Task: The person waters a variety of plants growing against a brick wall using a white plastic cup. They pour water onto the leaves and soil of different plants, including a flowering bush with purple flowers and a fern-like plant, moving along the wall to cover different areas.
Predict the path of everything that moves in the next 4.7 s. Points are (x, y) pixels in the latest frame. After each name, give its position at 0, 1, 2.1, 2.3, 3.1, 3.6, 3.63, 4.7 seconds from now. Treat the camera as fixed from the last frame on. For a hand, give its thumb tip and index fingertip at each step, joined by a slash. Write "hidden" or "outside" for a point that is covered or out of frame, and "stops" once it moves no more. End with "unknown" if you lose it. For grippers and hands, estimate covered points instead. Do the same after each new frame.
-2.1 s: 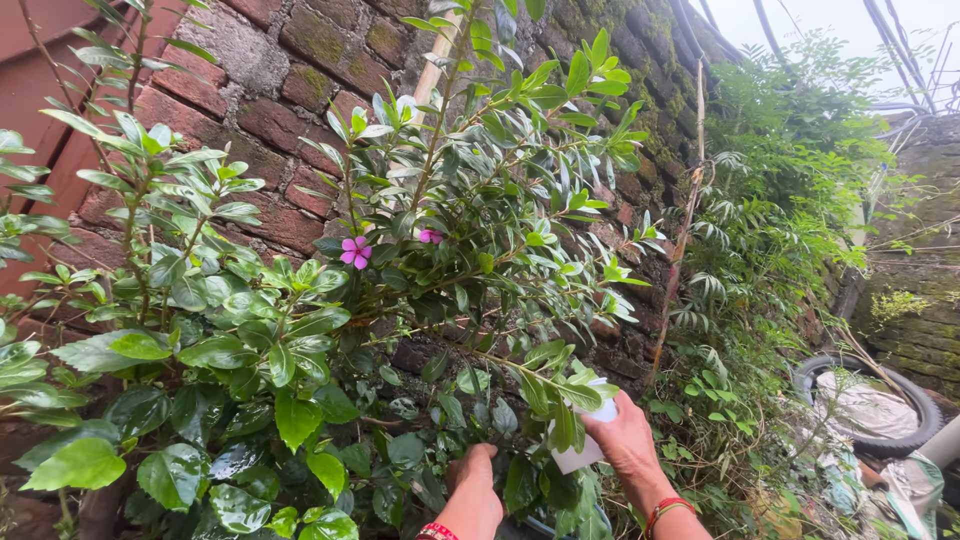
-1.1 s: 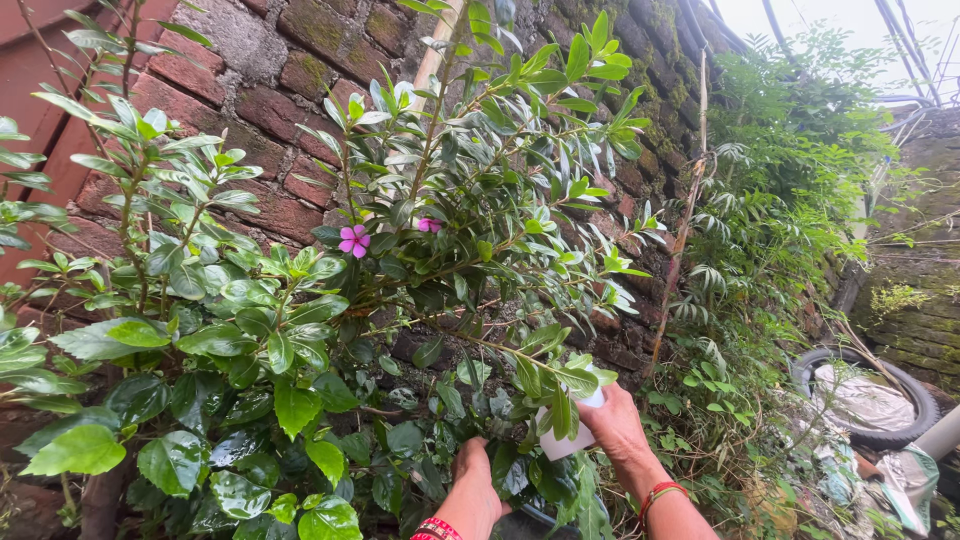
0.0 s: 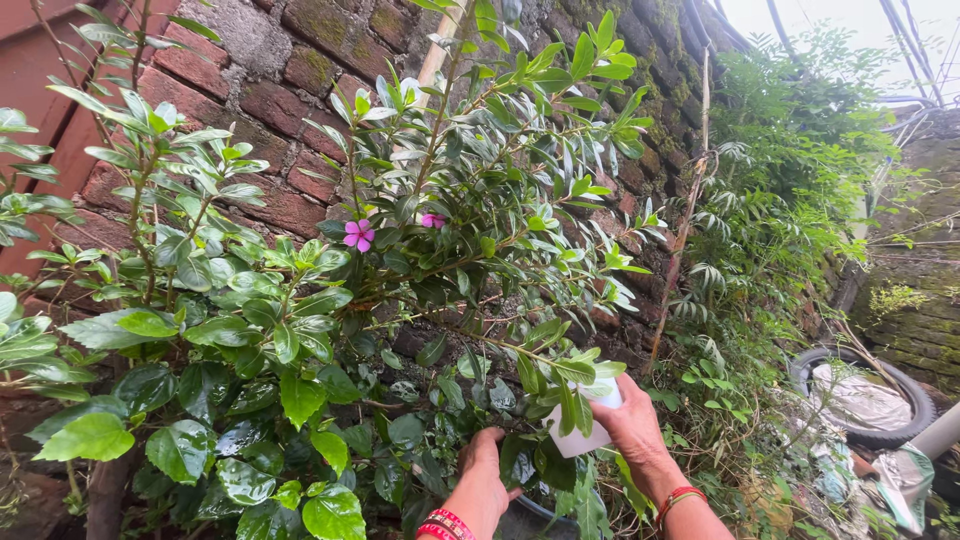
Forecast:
white plastic cup: (583, 415) (610, 401) (609, 400) (613, 401) (654, 412) (648, 421) stops
left hand: (497, 428)/(493, 440) (495, 437)/(498, 445) (502, 419)/(506, 440) (500, 424)/(494, 441) (507, 423)/(505, 442) (511, 425)/(515, 444) (511, 425)/(516, 445) (525, 439)/(533, 449)
right hand: (579, 402)/(586, 380) (607, 389)/(613, 368) (605, 388)/(611, 366) (610, 388)/(617, 368) (650, 402)/(658, 385) (645, 408)/(654, 392) stops

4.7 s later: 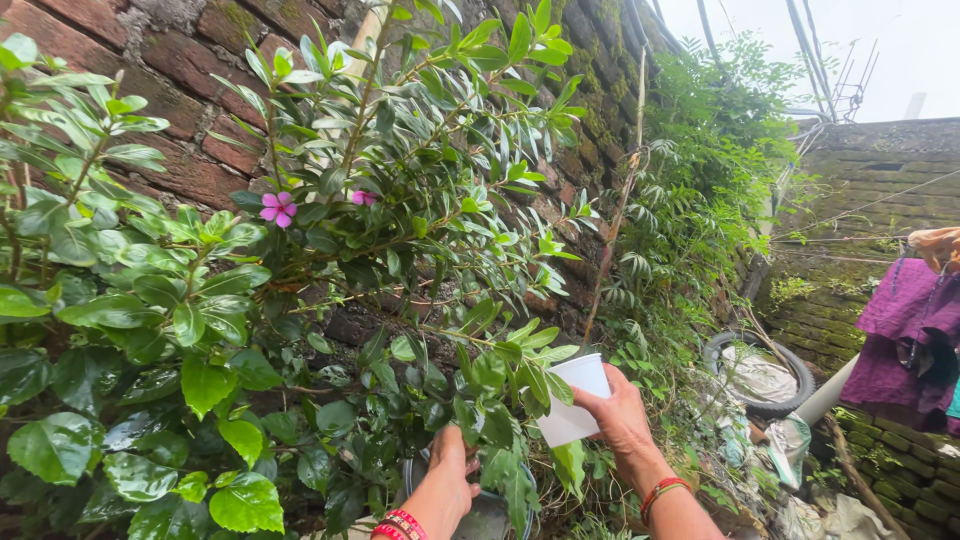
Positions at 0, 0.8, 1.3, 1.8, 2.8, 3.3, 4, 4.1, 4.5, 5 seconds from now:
white plastic cup: (571, 401) (576, 403) (586, 402) (585, 393) (573, 381) (581, 378) (601, 390) (599, 391) (590, 386) (579, 378)
left hand: (458, 423)/(466, 433) (495, 445)/(493, 451) (482, 419)/(481, 422) (479, 412)/(480, 416) (498, 402)/(493, 411) (526, 414)/(524, 420) (518, 427)/(508, 418) (518, 427)/(512, 425) (524, 426)/(524, 436) (518, 411)/(521, 426)
right hand: (568, 388)/(576, 371) (573, 392)/(584, 376) (578, 387)/(594, 379) (575, 376)/(595, 370) (568, 365)/(591, 368) (567, 367)/(604, 363) (586, 380)/(625, 370) (584, 381)/(624, 369) (575, 379)/(615, 366) (565, 370)/(596, 360)

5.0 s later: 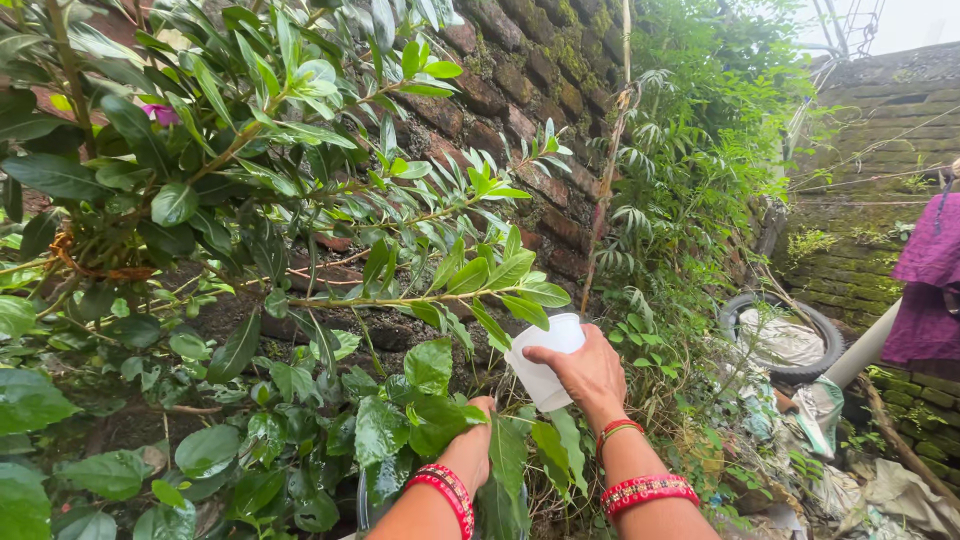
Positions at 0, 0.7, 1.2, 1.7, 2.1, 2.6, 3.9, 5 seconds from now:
white plastic cup: (547, 361) (534, 355) (536, 355) (536, 355) (535, 357) (531, 356) (521, 359) (559, 372)
left hand: (487, 402)/(492, 418) (484, 392)/(491, 408) (479, 389)/(488, 405) (476, 381)/(471, 399) (472, 376)/(463, 399) (465, 378)/(481, 397) (460, 374)/(475, 394) (501, 379)/(512, 392)
right hand: (527, 352)/(570, 335) (518, 347)/(556, 333) (519, 345)/(560, 330) (519, 347)/(561, 332) (519, 347)/(557, 330) (517, 346)/(553, 332) (504, 348)/(543, 335) (540, 361)/(579, 350)

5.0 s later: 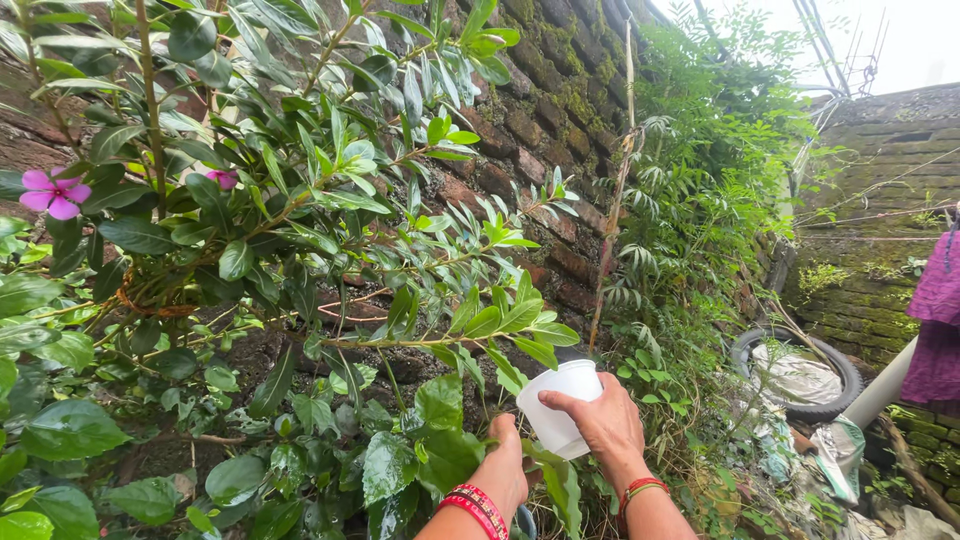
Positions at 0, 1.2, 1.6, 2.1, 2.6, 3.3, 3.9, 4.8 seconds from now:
white plastic cup: (562, 409) (566, 421) (566, 421) (569, 425) (570, 428) (570, 441) (568, 456) (557, 470)
left hand: (507, 416)/(518, 429) (506, 419)/(517, 422) (502, 421)/(510, 423) (496, 425)/(504, 433) (501, 428)/(506, 435) (494, 429)/(487, 435) (489, 432)/(505, 436) (476, 433)/(501, 446)
right hand: (544, 398)/(582, 388) (546, 407)/(586, 392) (547, 409)/(589, 391) (549, 412)/(588, 397) (550, 417)/(590, 396) (550, 427)/(591, 411) (549, 442)/(587, 418) (538, 462)/(576, 433)

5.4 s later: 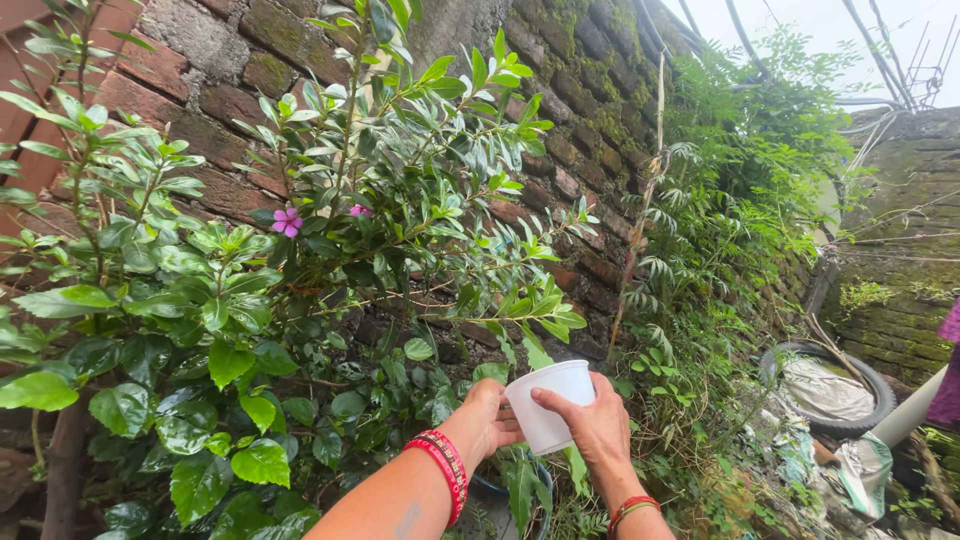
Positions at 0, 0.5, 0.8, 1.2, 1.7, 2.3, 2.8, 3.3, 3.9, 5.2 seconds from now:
white plastic cup: (552, 407) (533, 420) (517, 434) (509, 444) (508, 456) (496, 451) (514, 447) (531, 443) (527, 438) (509, 439)
left hand: (501, 389)/(521, 399) (483, 397)/(497, 403) (467, 406)/(486, 419) (460, 409)/(476, 421) (455, 422)/(469, 434) (440, 418)/(452, 435) (414, 405)/(413, 411) (453, 392)/(435, 391) (447, 430)/(454, 411) (451, 423)/(461, 427)
right hand: (537, 396)/(575, 379) (517, 408)/(557, 389) (503, 422)/(542, 404) (494, 429)/(532, 412) (494, 442)/(532, 422) (487, 436)/(517, 422) (506, 432)/(532, 422) (522, 426)/(553, 417) (521, 421)/(552, 411) (490, 430)/(528, 414)

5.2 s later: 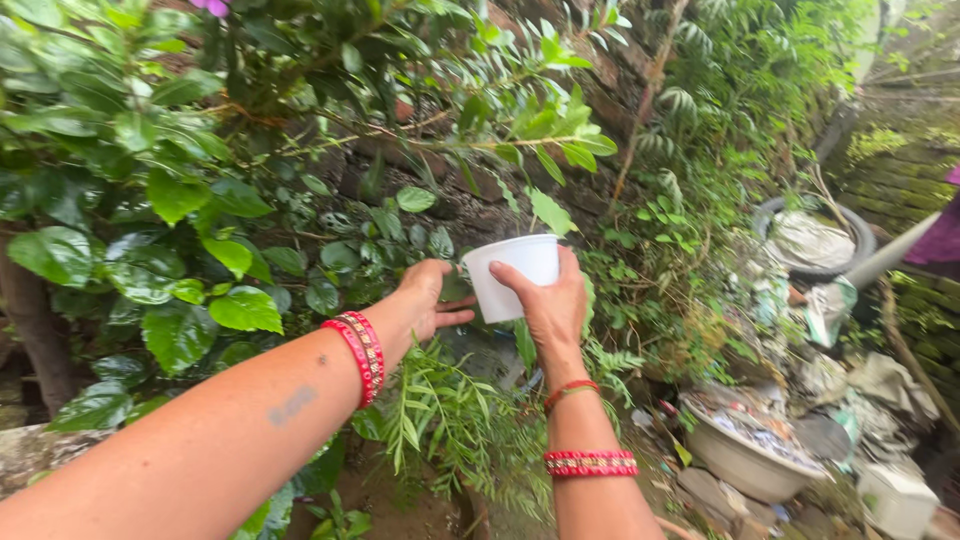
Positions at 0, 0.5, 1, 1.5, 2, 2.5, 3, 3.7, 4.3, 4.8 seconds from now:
left hand: (445, 267)/(455, 271) (448, 270)/(461, 272) (448, 287)/(461, 270) (446, 278)/(457, 274) (439, 277)/(456, 274) (444, 292)/(457, 278) (449, 304)/(461, 279) (447, 293)/(458, 279) (445, 284)/(456, 275) (443, 282)/(455, 281)
right hand: (494, 266)/(534, 251) (497, 273)/(542, 255) (497, 280)/(550, 255) (498, 284)/(551, 260) (494, 281)/(548, 257) (491, 283)/(546, 256) (488, 281)/(547, 251) (481, 278)/(545, 244) (476, 277)/(539, 241) (474, 278)/(537, 241)

